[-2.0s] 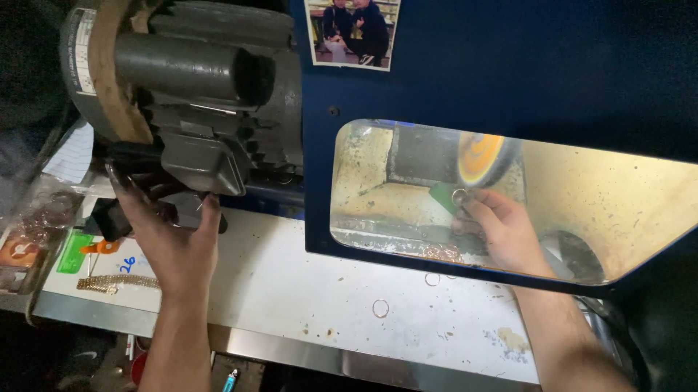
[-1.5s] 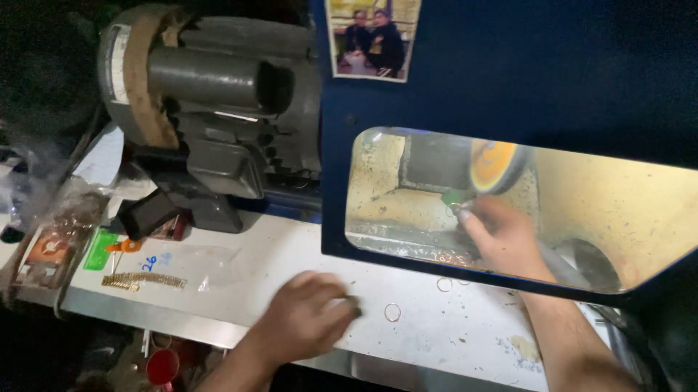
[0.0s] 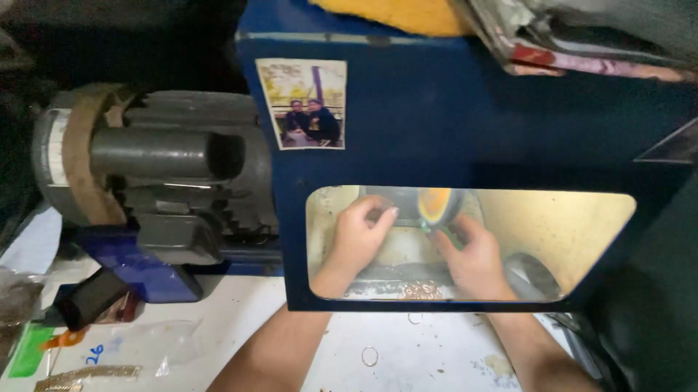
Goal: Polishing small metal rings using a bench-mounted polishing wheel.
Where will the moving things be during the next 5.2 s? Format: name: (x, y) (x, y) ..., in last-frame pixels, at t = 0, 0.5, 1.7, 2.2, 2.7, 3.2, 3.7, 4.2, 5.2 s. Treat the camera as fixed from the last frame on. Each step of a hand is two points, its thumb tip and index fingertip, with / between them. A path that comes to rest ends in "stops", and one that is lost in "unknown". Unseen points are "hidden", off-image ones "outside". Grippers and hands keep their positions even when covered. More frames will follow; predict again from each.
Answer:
green polishing compound bar: (428, 228) (416, 241) hidden hidden hidden hidden hidden hidden hidden
small metal ring: hidden (409, 216) (434, 226) (430, 222) (431, 227) (426, 220) (429, 219) stops
left hand: (396, 209)/(389, 206) (408, 216)/(405, 211) (432, 226)/(434, 225) stops
right hand: (431, 233)/(437, 219) (419, 237)/(420, 221) (441, 230)/(438, 223) (435, 217)/(427, 215) (435, 224)/(429, 230) (432, 225)/(428, 226) (433, 221)/(434, 219) (437, 221)/(433, 225) (438, 224)/(435, 217)

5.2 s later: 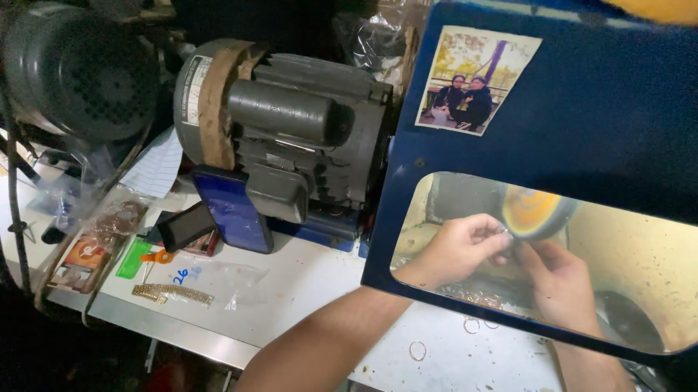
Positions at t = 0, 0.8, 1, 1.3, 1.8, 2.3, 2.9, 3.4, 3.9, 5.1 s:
left hand: (509, 240)/(510, 241) (508, 257)/(504, 250) (510, 245)/(512, 244) (509, 249)/(503, 249) (503, 250)/(501, 242) (505, 249)/(504, 244) (502, 242)/(502, 248) (503, 244)/(503, 251) (504, 235)/(502, 242) (506, 239)/(510, 241)
right hand: (516, 243)/(512, 236) (515, 251)/(517, 236) (520, 246)/(514, 240) (517, 250)/(515, 243) (511, 249)/(511, 240) (507, 251)/(509, 237) (505, 255)/(506, 243) (507, 252)/(511, 246) (509, 242)/(507, 242) (509, 243)/(502, 243)

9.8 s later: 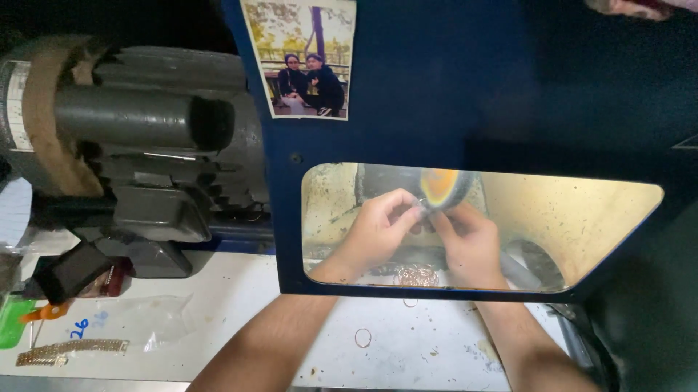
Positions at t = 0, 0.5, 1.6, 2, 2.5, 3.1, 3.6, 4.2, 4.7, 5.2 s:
small metal ring: (428, 209) (427, 212) (429, 213) (433, 225) (435, 218) (437, 214) (434, 216) (435, 221) (435, 220) (435, 215)
left hand: (423, 209)/(425, 214) (425, 212)/(427, 216) (430, 212)/(435, 227) (426, 216)/(427, 231) (429, 221)/(426, 215) (430, 226)/(432, 211) (432, 224)/(431, 216) (428, 221)/(430, 218) (437, 230)/(435, 221) (438, 225)/(431, 220)
right hand: (432, 213)/(427, 211) (431, 217)/(431, 210) (429, 218)/(433, 213) (431, 230)/(435, 222) (433, 222)/(443, 207) (443, 219)/(445, 208) (430, 220)/(440, 214) (431, 225)/(448, 215) (431, 221)/(442, 219) (434, 217)/(439, 206)

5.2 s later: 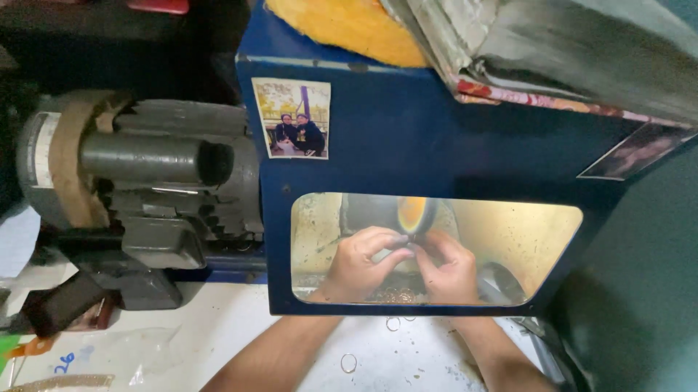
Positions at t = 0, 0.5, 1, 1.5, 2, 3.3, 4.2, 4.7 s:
left hand: (413, 250)/(407, 246) (406, 247)/(402, 241) (406, 238)/(412, 243) (407, 238)/(411, 245) (409, 246)/(410, 244) (404, 245)/(405, 242) (405, 241)/(404, 240) (398, 245)/(399, 243)
right hand: (411, 244)/(415, 234) (415, 251)/(417, 245) (412, 247)/(415, 242) (408, 243)/(413, 239) (409, 258)/(413, 249) (415, 247)/(413, 238) (407, 246)/(408, 240) (409, 246)/(414, 238)

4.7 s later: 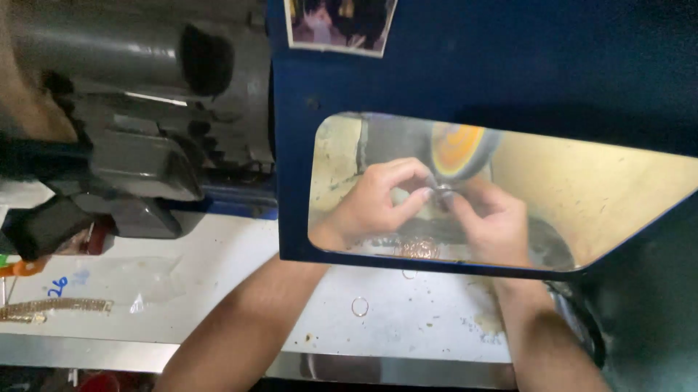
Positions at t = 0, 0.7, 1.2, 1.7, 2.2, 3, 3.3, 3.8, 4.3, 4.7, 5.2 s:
thin copper-colored ring: (360, 306) (360, 306) (358, 298) (436, 205) (416, 180) (438, 181) (437, 180) (440, 177) (444, 181) (440, 178) (438, 175)
left hand: (432, 190)/(431, 188) (405, 172)/(408, 178) (411, 175)/(408, 178) (433, 207)/(426, 189) (411, 185)/(408, 184) (434, 183)/(434, 187) (432, 182)/(438, 187) (433, 174)/(444, 178) (439, 177)/(442, 179) (438, 178)/(439, 182) (433, 175)/(438, 174)
right hand: (438, 193)/(444, 184) (441, 239)/(428, 228) (363, 308)/(364, 297) (438, 197)/(443, 180) (425, 211)/(428, 181) (435, 187)/(435, 177) (435, 181)/(429, 179) (440, 175)/(430, 175) (444, 179)/(438, 171) stops

